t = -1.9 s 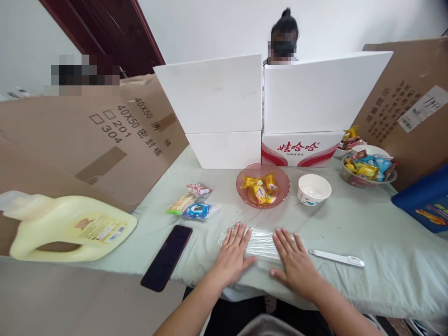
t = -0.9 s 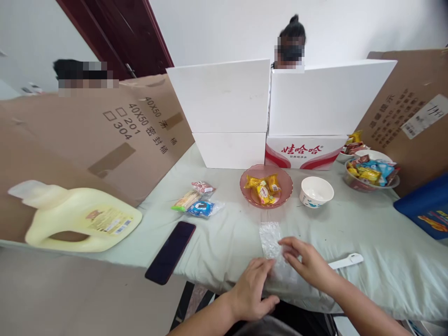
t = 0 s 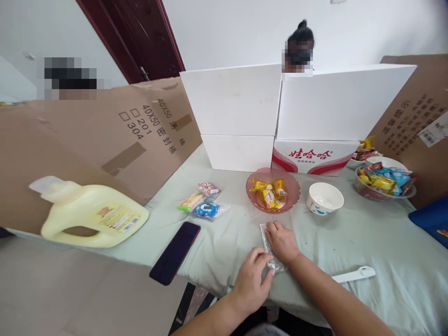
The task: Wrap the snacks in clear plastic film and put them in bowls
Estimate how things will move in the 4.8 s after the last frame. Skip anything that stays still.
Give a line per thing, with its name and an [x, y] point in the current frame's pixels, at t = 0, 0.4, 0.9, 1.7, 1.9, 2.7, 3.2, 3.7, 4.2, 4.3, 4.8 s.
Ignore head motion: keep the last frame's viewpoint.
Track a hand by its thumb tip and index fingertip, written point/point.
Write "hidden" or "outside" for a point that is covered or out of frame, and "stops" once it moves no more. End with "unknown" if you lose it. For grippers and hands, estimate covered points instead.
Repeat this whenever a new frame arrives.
clear plastic film sheet: [271, 250] [275, 252] [277, 248] [277, 255] [277, 248] [279, 247] [276, 241] [321, 196] hidden hidden hidden
left hand: [271, 270]/[276, 260] [270, 250]/[272, 248] [268, 251]/[278, 244] [266, 254]/[280, 243] [263, 253]/[277, 237] [276, 260]/[278, 259] [273, 258]/[278, 245] [271, 258]/[276, 250] [273, 257]/[277, 250] [273, 258]/[277, 250] [211, 214]/[218, 204]
right hand: [268, 229]/[269, 231] [275, 226]/[276, 228] [283, 290]/[275, 277] [283, 253]/[279, 253] [283, 238]/[281, 242] [283, 235]/[285, 238] [283, 256]/[274, 245] [326, 200]/[323, 200] [310, 208]/[313, 210] [311, 204]/[314, 206] [346, 271]/[338, 262]

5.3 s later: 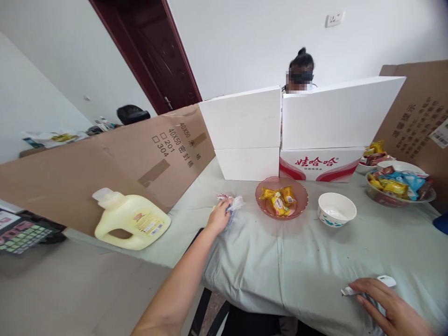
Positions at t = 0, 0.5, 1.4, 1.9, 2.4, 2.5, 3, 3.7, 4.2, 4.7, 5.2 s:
clear plastic film sheet: [235, 204] [226, 216] [276, 253] [273, 260] [277, 270] [270, 265] [269, 277] [272, 303] [272, 281] [270, 277] [270, 277]
blue snack packet: [229, 209] [223, 215] [278, 255] [273, 260] [278, 265] [271, 260] [271, 267] [279, 265] [277, 254] [268, 199] [272, 207]
white utility knife: [369, 286] [369, 285] [364, 285] [291, 267] [336, 275] [358, 291] stops
left hand: [225, 212]/[232, 200] [226, 221]/[223, 210] [284, 271]/[286, 263] [278, 274]/[273, 268] [262, 253]/[265, 249] [248, 246]/[251, 244] [252, 279]/[265, 261] [267, 269]/[277, 253] [262, 260]/[278, 249] [258, 199]/[270, 198] [275, 227]/[276, 225]
right hand: [357, 299]/[350, 289] [356, 300]/[349, 289] [362, 289]/[354, 279] [290, 267]/[283, 263] [335, 276]/[329, 268] [310, 276]/[307, 263] [280, 284]/[281, 291] [298, 267]/[286, 256] [298, 260]/[286, 248] [296, 259]/[287, 250] [294, 258]/[287, 248]

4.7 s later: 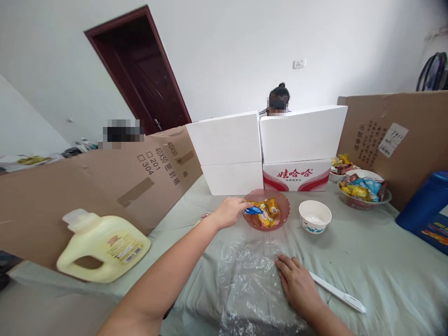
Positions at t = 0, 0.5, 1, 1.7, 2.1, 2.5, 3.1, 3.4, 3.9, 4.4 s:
clear plastic film sheet: [252, 285] [252, 285] [265, 298] [258, 298] [263, 288] [266, 296] [263, 300] [258, 292] [250, 284] [258, 293]
blue snack packet: [253, 210] [257, 218] stops
left hand: [243, 210]/[254, 209] [260, 238]/[262, 236] [259, 271]/[260, 251] [223, 293]/[231, 281] [227, 330]/[236, 333] outside/[235, 326] [220, 319]/[224, 327] [222, 279]/[224, 281] [220, 280]/[223, 280] [224, 277]/[227, 272]
right hand: [283, 270]/[274, 262] [281, 270]/[274, 260] [281, 272]/[276, 259] [296, 304]/[289, 275] outside outside/[309, 333] outside [308, 295]/[303, 284] [281, 252]/[279, 253] [298, 277]/[296, 269]

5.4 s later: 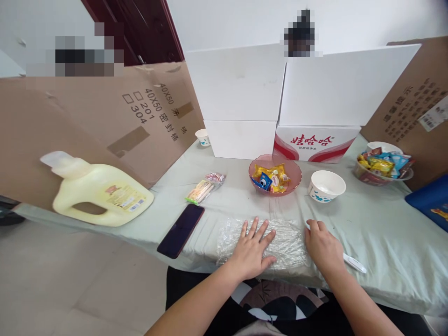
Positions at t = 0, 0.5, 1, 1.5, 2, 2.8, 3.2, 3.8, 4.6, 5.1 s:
clear plastic film sheet: [270, 245] [266, 245] [263, 247] [263, 238] [264, 237] [284, 271] [282, 253] [273, 238] [277, 240] [273, 236]
white utility knife: [348, 259] [339, 253] stops
left hand: [275, 259]/[276, 231] [253, 252]/[254, 225] [220, 259]/[229, 261] [228, 227]/[230, 218] [255, 237]/[259, 221] [280, 284]/[283, 263] [281, 290]/[294, 277] [277, 281]/[286, 254] [270, 235]/[272, 236] [269, 237]/[278, 233]
right hand: [306, 227]/[306, 224] [278, 254]/[283, 225] [304, 274]/[294, 268] [298, 237]/[296, 235] [271, 252]/[271, 230] [319, 295]/[305, 289] [302, 282]/[291, 276] [277, 223]/[274, 220] [285, 236]/[284, 226] [274, 273]/[266, 250]

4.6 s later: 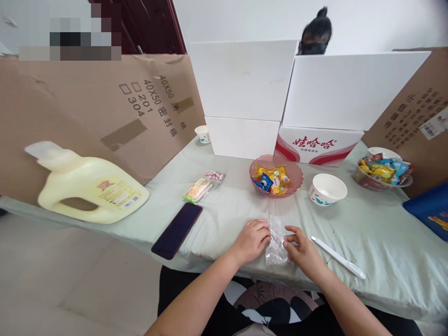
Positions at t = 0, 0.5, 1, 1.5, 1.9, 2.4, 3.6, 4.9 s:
clear plastic film sheet: [277, 243] [273, 239] [280, 248] [276, 249] [271, 245] [268, 242] [266, 232] hidden
left hand: [270, 237]/[272, 239] [268, 240]/[278, 236] [281, 249]/[282, 230] [269, 237]/[271, 237] [264, 238]/[273, 221] [262, 234]/[270, 219] [255, 225]/[260, 220] [258, 228]/[262, 222]
right hand: [285, 239]/[284, 229] [273, 277]/[265, 253] [285, 279]/[269, 265] [284, 273]/[270, 269] [274, 240]/[268, 238] [269, 231]/[270, 230] [265, 263]/[259, 235] [322, 190]/[321, 186]

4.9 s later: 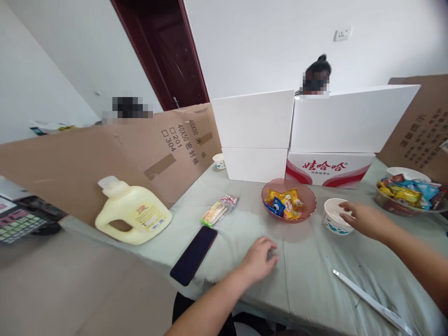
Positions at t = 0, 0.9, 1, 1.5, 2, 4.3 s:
red-brown snack packet: [229, 201] [287, 260] [287, 260] [289, 263] [280, 269] [304, 196]
clear plastic film sheet: [229, 201] [287, 260] [287, 260] [289, 262] [275, 266] [273, 277]
white utility knife: [372, 301] [311, 271] [298, 272] [344, 273] [362, 287] [362, 287]
left hand: [273, 256]/[277, 249] [282, 258]/[279, 250] [280, 257]/[279, 250] [279, 259]/[282, 257] [259, 251]/[259, 252] [304, 190]/[300, 193]
right hand: [340, 215]/[338, 209] [325, 285]/[309, 271] [308, 281]/[293, 268] [346, 283]/[339, 273] [301, 269]/[292, 268] [306, 292]/[297, 273]

